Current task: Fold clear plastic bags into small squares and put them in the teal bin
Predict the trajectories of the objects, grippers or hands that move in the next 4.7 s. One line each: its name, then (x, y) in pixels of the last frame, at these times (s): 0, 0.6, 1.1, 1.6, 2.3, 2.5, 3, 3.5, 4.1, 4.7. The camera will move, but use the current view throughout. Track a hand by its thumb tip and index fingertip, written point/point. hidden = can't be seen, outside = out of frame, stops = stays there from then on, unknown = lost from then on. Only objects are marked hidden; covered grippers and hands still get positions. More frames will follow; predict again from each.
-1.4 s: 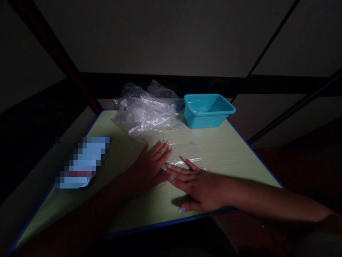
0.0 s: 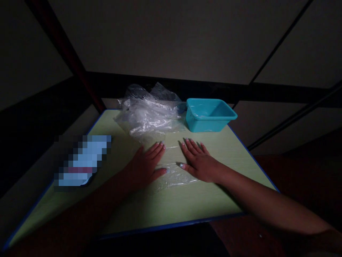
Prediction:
clear plastic bag: (171, 166) (161, 168) (157, 170) (157, 170) (157, 170) (160, 167) (165, 167) (162, 167) (163, 165) (163, 162)
left hand: (166, 167)/(166, 147) (149, 136)/(157, 132) (128, 123)/(150, 131) (145, 134)/(158, 141) (149, 140)/(139, 123) (170, 162)/(168, 136) (177, 196)/(182, 163) (168, 182)/(182, 164) (159, 177)/(176, 164) (156, 174)/(170, 170)
right hand: (180, 165)/(181, 143) (182, 183)/(171, 159) (185, 212)/(171, 197) (184, 211)/(170, 191) (184, 210)/(170, 192) (183, 210)/(170, 191) (182, 203)/(172, 193) (180, 195)/(172, 192) (182, 189)/(176, 190) (181, 187)/(180, 189)

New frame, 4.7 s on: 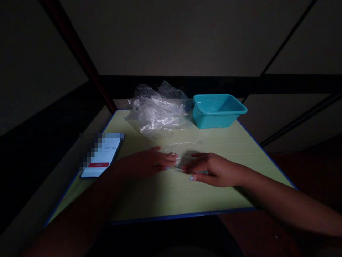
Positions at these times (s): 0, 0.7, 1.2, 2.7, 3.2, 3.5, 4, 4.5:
clear plastic bag: (172, 157) (175, 155) (176, 150) stops
left hand: (166, 168)/(179, 165) (167, 158)/(174, 153) (168, 150)/(170, 145) (173, 152)/(177, 139) (172, 147)/(171, 150) (170, 145)/(169, 148) (170, 144)/(166, 147) (162, 140)/(162, 141)
right hand: (191, 180)/(190, 182) (195, 161)/(193, 160) (196, 152)/(198, 157) (196, 152)/(196, 156) (198, 147)/(198, 150) (196, 148)/(198, 148) (198, 143)/(202, 148) (197, 143)/(200, 146)

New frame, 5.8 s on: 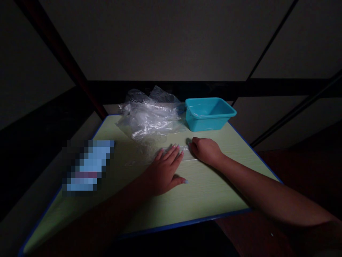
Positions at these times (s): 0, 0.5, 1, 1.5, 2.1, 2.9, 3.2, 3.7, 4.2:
left hand: (187, 181)/(184, 154) (184, 179)/(184, 157) (184, 167)/(178, 146) (188, 173)/(180, 150) (174, 162)/(168, 147) (181, 172)/(179, 148) (179, 169)/(175, 149) (164, 156)/(157, 138) (177, 170)/(176, 152)
right hand: (191, 144)/(194, 146) (193, 144)/(196, 143) (179, 161)/(177, 143) (179, 166)/(175, 148) stops

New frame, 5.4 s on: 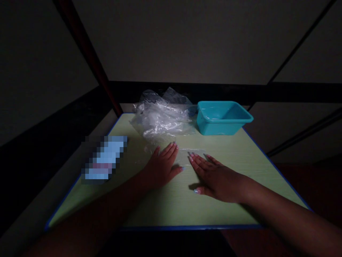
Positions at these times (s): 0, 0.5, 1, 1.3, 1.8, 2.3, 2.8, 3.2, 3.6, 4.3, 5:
left hand: (181, 167)/(179, 150) (181, 166)/(179, 149) (176, 161)/(175, 146) (171, 156)/(175, 145) (171, 161)/(173, 146) (173, 157)/(172, 141) (185, 174)/(181, 151) (180, 165)/(172, 144) (185, 174)/(182, 153) (193, 187)/(188, 159) (185, 172)/(180, 149)
right hand: (194, 192)/(188, 161) (188, 170)/(188, 149) (192, 163)/(194, 144) (193, 159)/(189, 143) (192, 161)/(188, 146) (194, 162)/(190, 145) (194, 164)/(190, 146) stops

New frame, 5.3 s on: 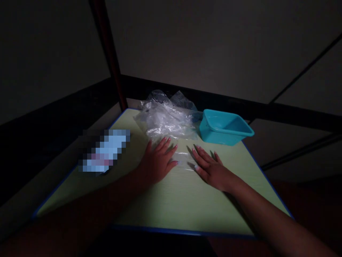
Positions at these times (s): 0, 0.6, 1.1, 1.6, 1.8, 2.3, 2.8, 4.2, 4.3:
clear plastic bag: (177, 160) (178, 157) (176, 159) (177, 158) (176, 158) (175, 159) (175, 160) (172, 166) (172, 165)
left hand: (176, 161)/(177, 147) (185, 170)/(186, 151) (175, 166)/(175, 151) (190, 178)/(191, 153) (186, 176)/(188, 158) (176, 167)/(177, 152) (180, 175)/(182, 157) (157, 154)/(149, 152) (157, 154)/(149, 152)
right hand: (195, 166)/(191, 148) (186, 173)/(187, 151) (185, 174)/(188, 153) (185, 174)/(189, 152) (185, 176)/(187, 153) stops

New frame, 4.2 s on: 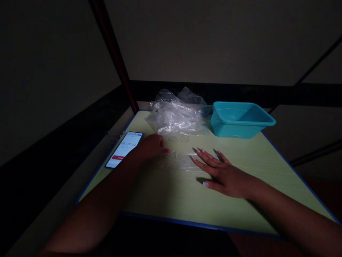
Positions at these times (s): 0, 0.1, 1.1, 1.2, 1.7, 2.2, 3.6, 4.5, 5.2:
left hand: (168, 151)/(161, 149) (169, 151)/(161, 149) (169, 150)/(163, 151) (171, 148)/(163, 151) (170, 149)/(162, 152) (169, 151)/(162, 153) (171, 144)/(161, 151) (165, 154)/(162, 152) (163, 156)/(164, 154)

